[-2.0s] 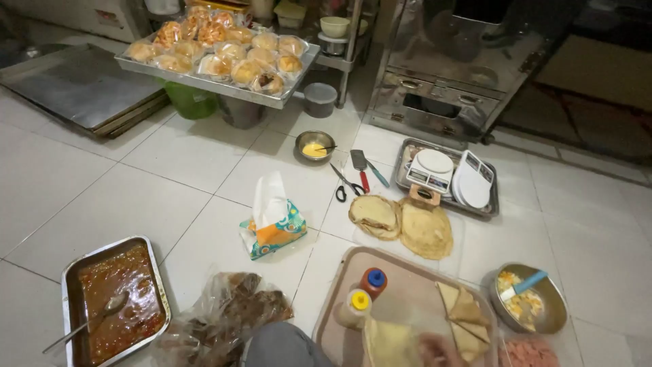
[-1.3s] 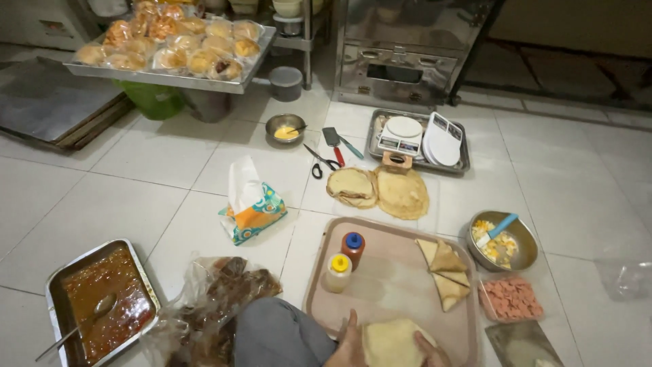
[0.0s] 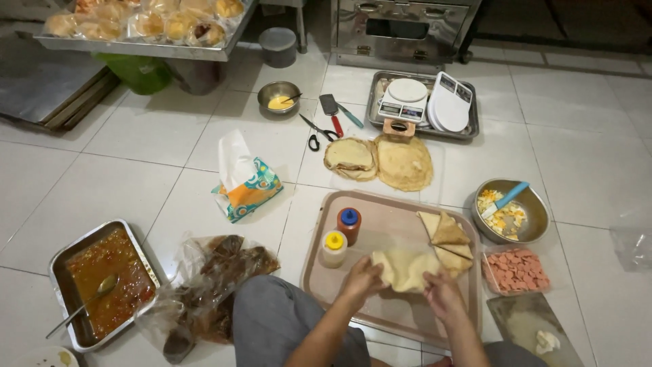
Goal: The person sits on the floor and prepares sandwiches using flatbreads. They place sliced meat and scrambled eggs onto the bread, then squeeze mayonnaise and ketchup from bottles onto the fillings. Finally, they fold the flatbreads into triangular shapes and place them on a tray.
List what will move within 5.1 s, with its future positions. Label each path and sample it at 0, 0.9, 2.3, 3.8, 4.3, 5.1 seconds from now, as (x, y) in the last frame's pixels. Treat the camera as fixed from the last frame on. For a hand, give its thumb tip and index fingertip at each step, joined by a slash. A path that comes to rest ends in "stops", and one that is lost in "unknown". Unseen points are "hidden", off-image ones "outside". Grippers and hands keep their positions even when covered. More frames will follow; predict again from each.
round flatbread: (404, 269) (400, 281) (400, 277) (399, 287) stops
left hand: (383, 265)/(382, 258) (372, 303)/(361, 287) (397, 286)/(393, 261) (376, 323)/(364, 297) stops
right hand: (423, 276)/(428, 260) (421, 304)/(431, 296) (412, 265)/(418, 254) (417, 318)/(418, 298) (448, 301)/(453, 293) (500, 282)/(502, 278)

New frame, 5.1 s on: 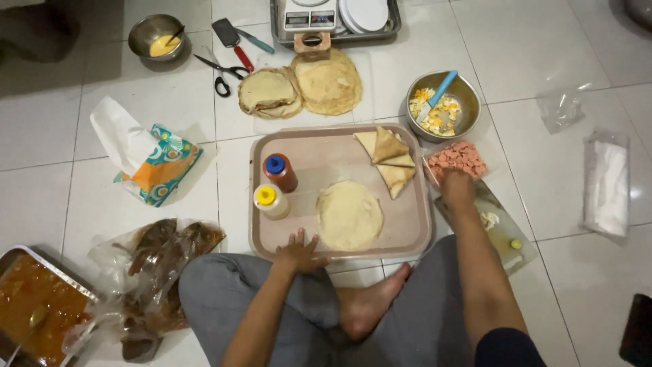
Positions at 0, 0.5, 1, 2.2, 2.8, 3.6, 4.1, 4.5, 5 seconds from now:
handful of pink sausage slices: hidden hidden hidden (352, 224) (356, 224) (359, 235) stops
left hand: (330, 259)/(316, 236) (329, 264)/(315, 236) (335, 266)/(317, 237) (351, 224)/(352, 223) (344, 232)/(347, 218) (350, 242)/(352, 219) (355, 243)/(355, 226) (348, 240)/(353, 225) (358, 245)/(358, 227)
right hand: (443, 179)/(445, 175) (439, 173)/(440, 173) (434, 172)/(434, 171) (358, 230)/(353, 222) (367, 227)/(362, 206) (362, 249)/(361, 226) (367, 237)/(366, 228) (368, 242)/(362, 225) (368, 242)/(368, 234)

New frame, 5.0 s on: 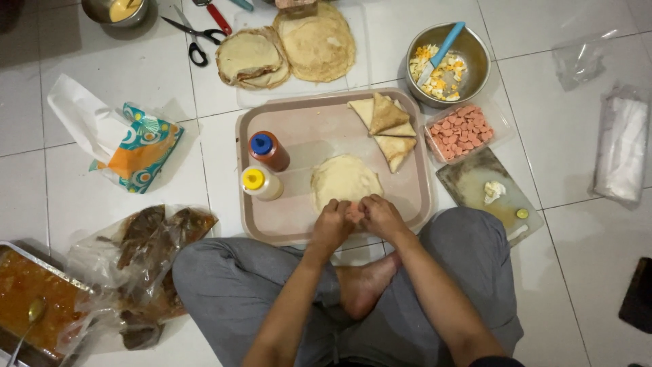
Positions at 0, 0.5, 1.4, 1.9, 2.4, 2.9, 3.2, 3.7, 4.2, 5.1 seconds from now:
pinch of chopped egg: hidden hidden hidden hidden hidden hidden hidden (407, 138) (356, 204) (357, 206)
left hand: (351, 222)/(351, 204) (346, 222)/(343, 204) (343, 212)/(309, 182) (344, 208)/(310, 179) (344, 208)/(310, 179) (344, 208)/(309, 178) (344, 207)/(309, 179) (330, 206)/(312, 178) (347, 218)/(344, 198) (350, 212)/(349, 205)
right hand: (362, 219)/(362, 211) (443, 140)/(444, 134) (428, 96)/(437, 85) (430, 98)/(436, 90) (426, 87)/(433, 81) (435, 91)/(436, 90) (438, 89)/(441, 82) (401, 142)/(402, 135) (351, 210)/(349, 201) (367, 210)/(360, 202)

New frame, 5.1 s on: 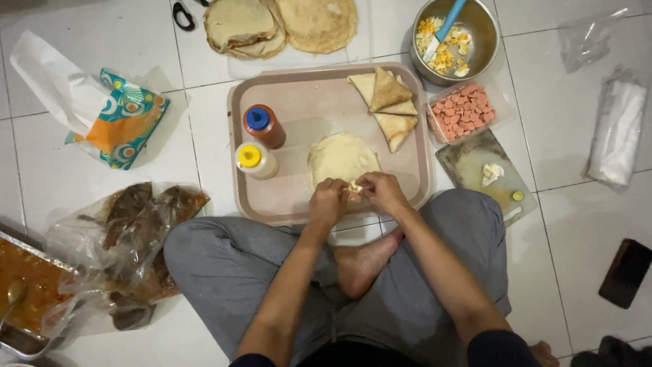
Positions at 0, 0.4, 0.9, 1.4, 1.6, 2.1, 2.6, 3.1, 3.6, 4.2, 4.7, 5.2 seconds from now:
left hand: (346, 194)/(345, 187) (340, 200)/(344, 183) (339, 201)/(340, 182) (351, 202)/(354, 185) (355, 198)/(355, 187) (359, 189)/(353, 184) (349, 194)/(342, 192) (339, 200)/(339, 181) stops
right hand: (364, 192)/(357, 184) (361, 194)/(355, 185) (358, 194)/(353, 178) (360, 183)/(354, 174) (364, 186)/(361, 180) (368, 187)/(371, 180) (358, 192)/(359, 190) (363, 190)/(357, 183) (358, 195)/(352, 181) (360, 190)/(352, 183) (354, 200)/(353, 182) (362, 195)/(357, 184)

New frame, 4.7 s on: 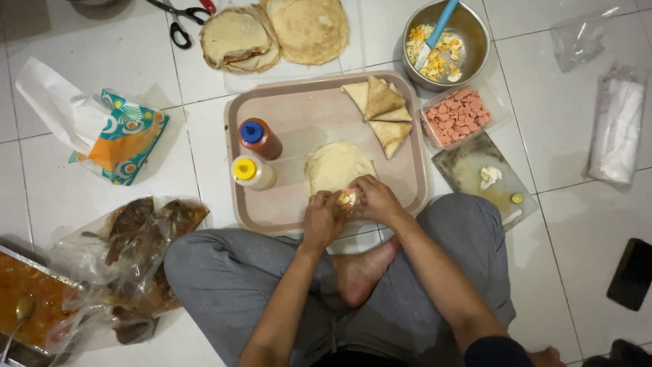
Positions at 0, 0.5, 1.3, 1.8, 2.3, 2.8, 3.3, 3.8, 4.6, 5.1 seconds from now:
yellow-capped mayonnaise bottle: (253, 173) (253, 173) (253, 173) (253, 173) (251, 173) (266, 187) (272, 191) (269, 189) (427, 164) (372, 169)
left hand: (341, 214)/(340, 194) (338, 210)/(339, 191) (334, 204)/(334, 185) (318, 203)/(294, 189) (270, 174)/(203, 170) (282, 189)/(217, 173) (290, 191)/(230, 171) (289, 192)/(226, 175) (312, 192)/(333, 190) (263, 194)/(283, 195)
right hand: (352, 208)/(351, 189) (360, 202)/(355, 192) (357, 199)/(353, 195) (357, 199)/(362, 196) (383, 192)/(378, 175) (454, 126)/(454, 120) (452, 125)/(453, 126) (352, 206)/(356, 200) (398, 175)/(420, 159) (346, 175)/(383, 153)

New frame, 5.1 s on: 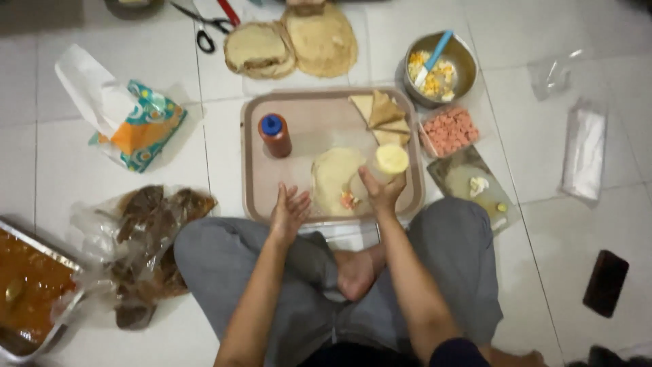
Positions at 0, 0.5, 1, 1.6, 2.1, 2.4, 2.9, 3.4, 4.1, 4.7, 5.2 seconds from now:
yellow-capped mayonnaise bottle: (379, 171) (377, 171) (379, 170) (388, 161) (389, 162) (389, 165) (348, 175) (278, 177) (274, 172) (271, 161) (268, 151)
blue-capped ketchup bottle: (275, 135) (275, 135) (275, 135) (275, 135) (276, 138) (276, 139) (233, 152) (183, 169) (431, 177) (391, 175) (390, 168)
left hand: (280, 185)/(295, 190) (280, 185)/(295, 189) (281, 186)/(296, 189) (284, 173)/(272, 176) (298, 145)/(247, 120) (293, 142)/(241, 118) (248, 153)/(175, 143) (189, 172)/(62, 163) (300, 194)/(291, 182) (288, 165)/(237, 137) (293, 159)/(232, 138)
right hand: (358, 171)/(392, 153) (356, 166)/(384, 148) (359, 165)/(382, 152) (370, 160)/(393, 143) (369, 161)/(392, 146) (370, 166)/(390, 156) (360, 154)/(351, 163) (298, 170)/(273, 180) (406, 167)/(437, 148) (374, 166)/(399, 160) (373, 159)/(396, 156)

